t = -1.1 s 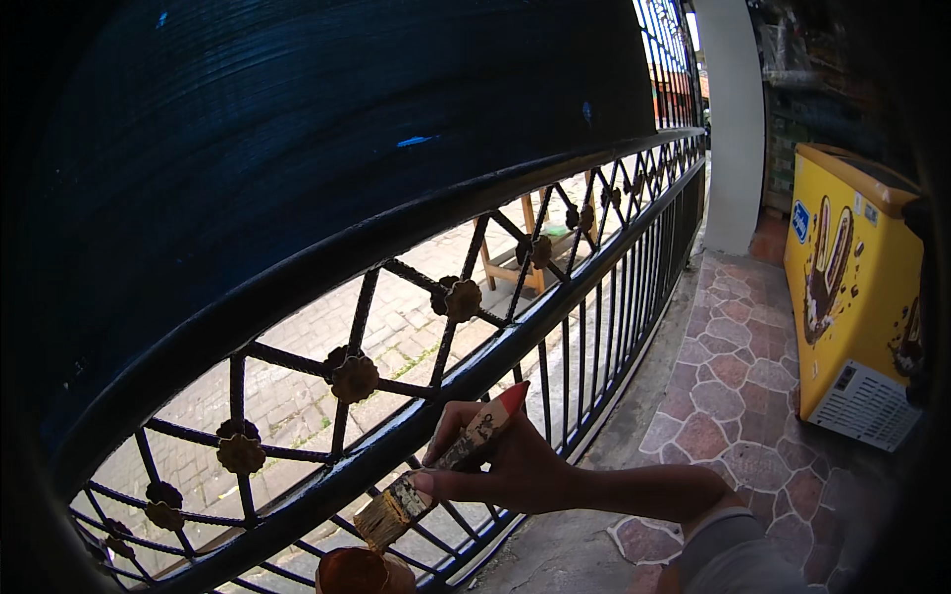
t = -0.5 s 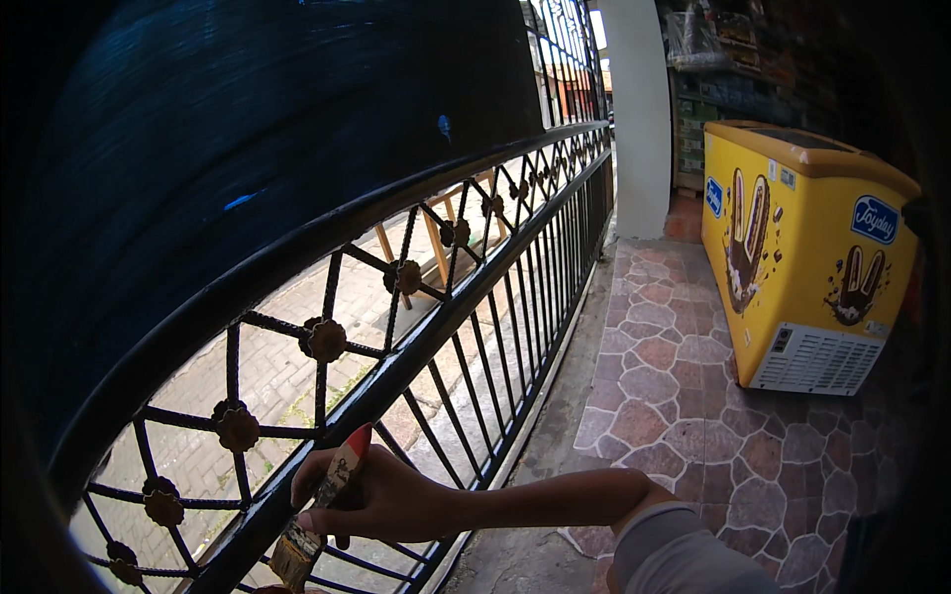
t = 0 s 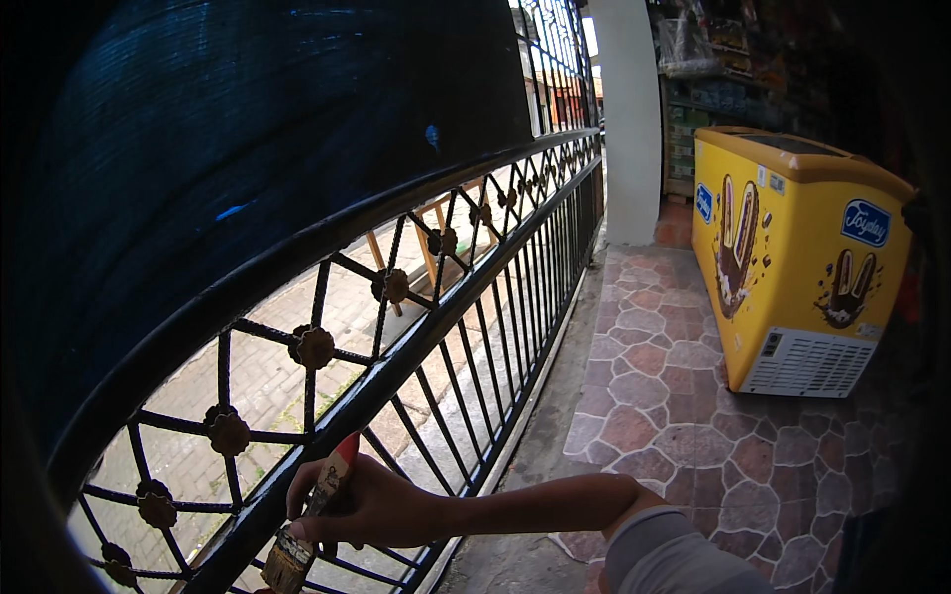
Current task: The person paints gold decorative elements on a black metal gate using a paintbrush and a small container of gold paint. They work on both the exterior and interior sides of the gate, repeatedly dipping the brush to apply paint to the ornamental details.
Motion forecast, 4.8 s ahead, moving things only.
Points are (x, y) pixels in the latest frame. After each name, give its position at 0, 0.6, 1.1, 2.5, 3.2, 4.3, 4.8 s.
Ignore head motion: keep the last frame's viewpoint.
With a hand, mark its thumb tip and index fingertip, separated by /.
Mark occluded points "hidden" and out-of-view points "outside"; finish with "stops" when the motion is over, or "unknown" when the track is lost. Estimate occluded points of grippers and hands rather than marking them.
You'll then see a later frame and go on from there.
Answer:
paintbrush with red-tipped handle: (314, 509) (348, 468) (324, 448) (309, 468) (357, 434) hidden hidden
left hand: outside/(274, 589) outside/(294, 592) outside/(287, 593) outside/(291, 593) outside/(295, 591) (495, 507)/(499, 508) (511, 536)/(488, 504)
right hand: (293, 528)/(296, 512) (350, 448)/(352, 438) (309, 460)/(329, 447) (306, 482)/(314, 469) (319, 456)/(328, 414) unknown

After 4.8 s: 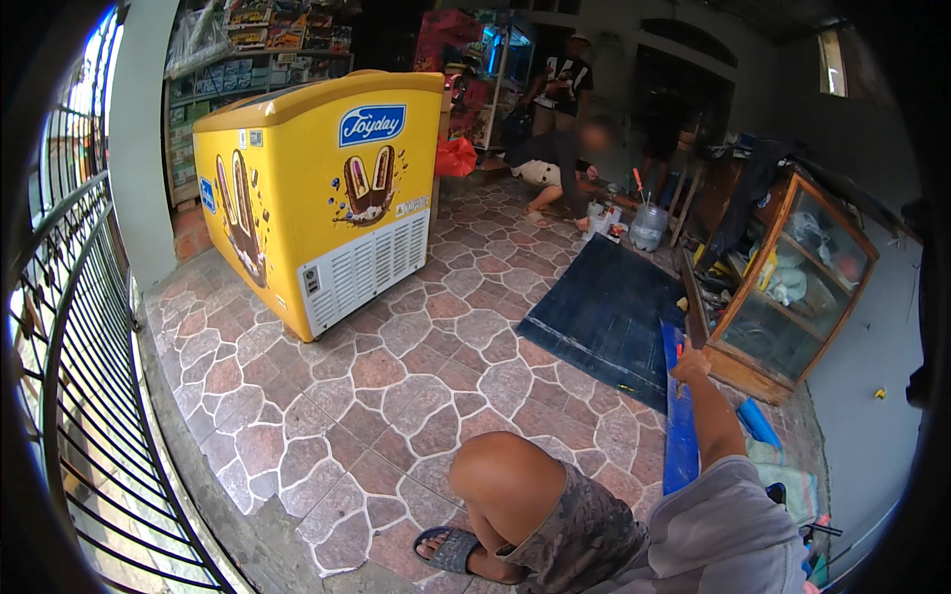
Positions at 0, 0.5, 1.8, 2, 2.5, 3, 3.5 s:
paintbrush with red-tipped handle: (681, 361) (653, 364) (619, 377) (561, 354) (201, 506) (242, 531) (250, 527)
right hand: (673, 374)/(690, 337) (660, 384)/(660, 358) (622, 386)/(615, 365) (559, 366)/(543, 318) (207, 496)/(125, 413) (255, 538)/(171, 469) (262, 535)/(184, 464)

